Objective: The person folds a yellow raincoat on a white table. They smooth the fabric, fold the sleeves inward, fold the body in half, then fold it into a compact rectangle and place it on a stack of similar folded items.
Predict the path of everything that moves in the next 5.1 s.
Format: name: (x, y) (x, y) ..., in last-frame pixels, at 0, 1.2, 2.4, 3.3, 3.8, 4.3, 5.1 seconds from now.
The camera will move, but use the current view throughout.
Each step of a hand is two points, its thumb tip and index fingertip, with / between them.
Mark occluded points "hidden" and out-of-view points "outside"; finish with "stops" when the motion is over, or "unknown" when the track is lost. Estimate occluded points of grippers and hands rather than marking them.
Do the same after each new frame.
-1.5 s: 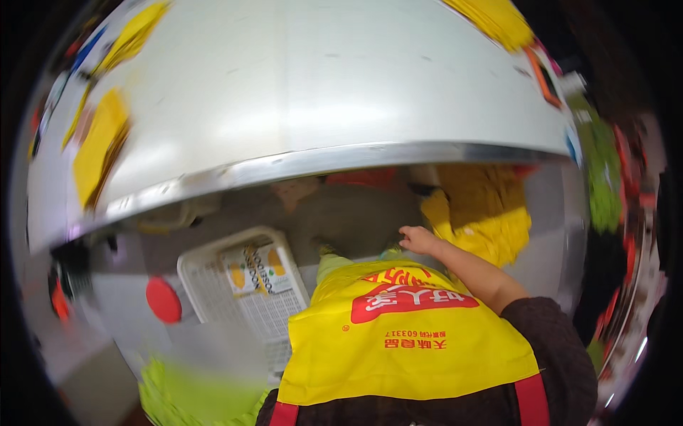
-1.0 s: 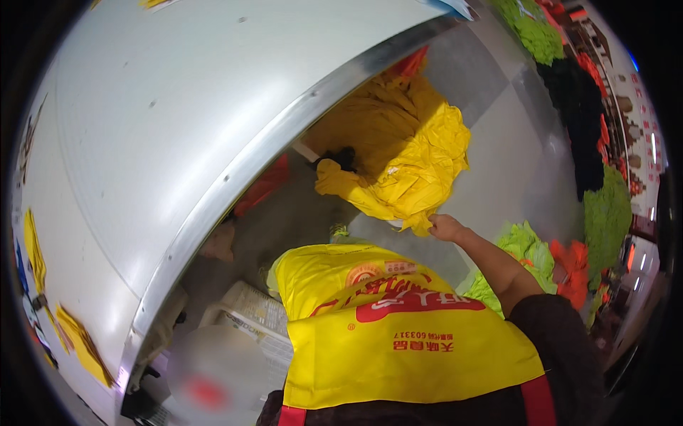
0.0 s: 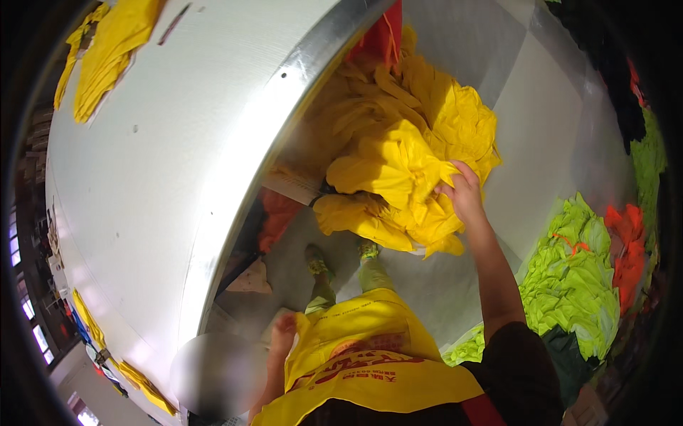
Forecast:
yellow hooded raincoat: (400, 176) (116, 381) (89, 356) (124, 278) (130, 292) (122, 302) (133, 294)
left hand: (293, 326)/(293, 318) outside unknown
right hand: (452, 173)/(446, 161) (289, 270)/(258, 235) unknown

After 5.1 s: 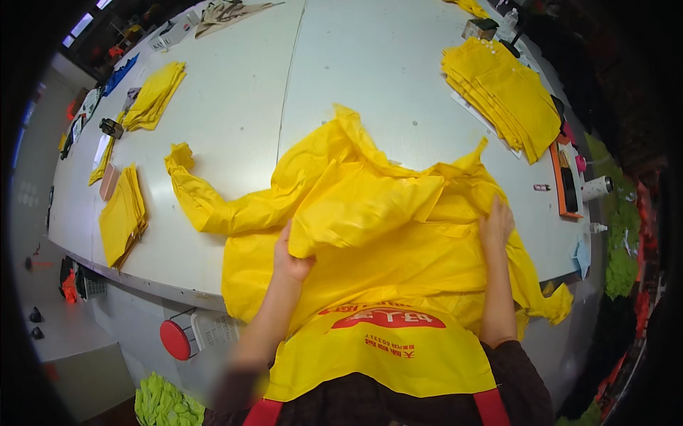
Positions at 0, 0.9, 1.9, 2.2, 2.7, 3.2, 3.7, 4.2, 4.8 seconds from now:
yellow hooded raincoat: (363, 229) (369, 240) (384, 253) (390, 245) (388, 244) (387, 242) (386, 246) stops
light blue face mask: (582, 257) (582, 257) (582, 257) (582, 257) (582, 257) (582, 257) (582, 254) (594, 228) (565, 164)
left hand: (290, 220)/(305, 211) (321, 252)/(319, 237) (318, 239)/(332, 233) (297, 242)/(296, 223) (331, 200)/(329, 183) (320, 242)/(319, 225) (318, 248)/(317, 230) (321, 248)/(318, 233) (315, 249)/(313, 236)
right hand: (474, 214)/(487, 192) (389, 263)/(377, 256) (350, 265)/(341, 264) (380, 258)/(377, 260) (424, 275)/(421, 270) (528, 233)/(530, 226) (575, 248)/(585, 258) (587, 228)/(589, 229) (560, 172)/(564, 172)

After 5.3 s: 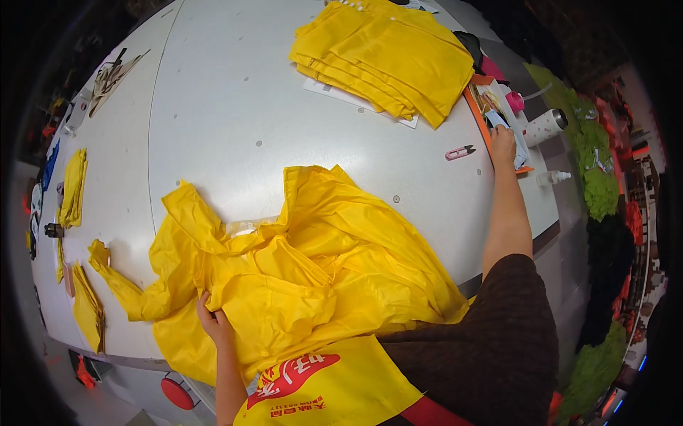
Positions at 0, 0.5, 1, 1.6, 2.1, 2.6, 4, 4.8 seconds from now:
yellow hooded raincoat: (293, 279) (300, 280) (293, 276) (272, 282) (243, 285) (229, 281) (232, 288) (221, 289)
left hand: (214, 303)/(207, 294) (215, 303)/(209, 293) (215, 302)/(210, 292) (201, 303)/(198, 289) (133, 288)/(126, 280) (136, 294)/(138, 299) (253, 275)/(234, 257) (249, 340)/(242, 334)
right hand: (492, 129)/(497, 129) (480, 142)/(483, 137) (480, 141)/(495, 144) (333, 258)/(335, 226) (290, 220)/(302, 193) (295, 158)/(312, 158) (279, 213)/(287, 219) (298, 185)/(308, 183)

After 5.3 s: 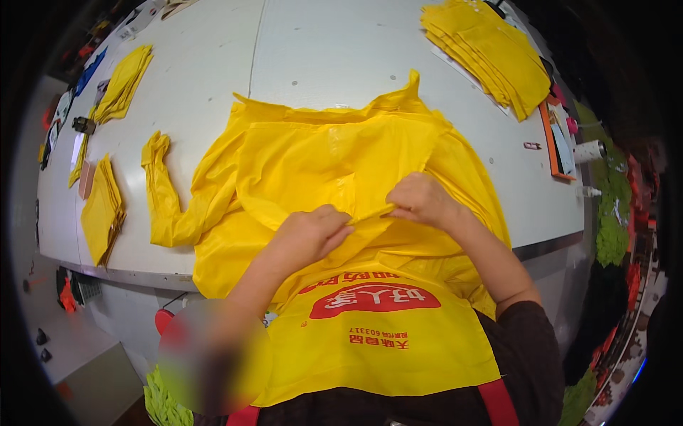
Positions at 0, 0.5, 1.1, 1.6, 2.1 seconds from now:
yellow hooded raincoat: (341, 192) (351, 198) (365, 198) (391, 190) (377, 185)
pink thread snips: (533, 146) (533, 146) (533, 146) (533, 146) (520, 136)
left hand: (350, 232)/(344, 223) (293, 262)/(277, 258) (420, 200)/(417, 206) (408, 174)/(408, 172) (404, 173)/(405, 172)
right hand: (388, 219)/(400, 206) (461, 140)/(468, 139) (430, 170)/(432, 160) (483, 155)/(479, 152) (514, 142)/(514, 147)

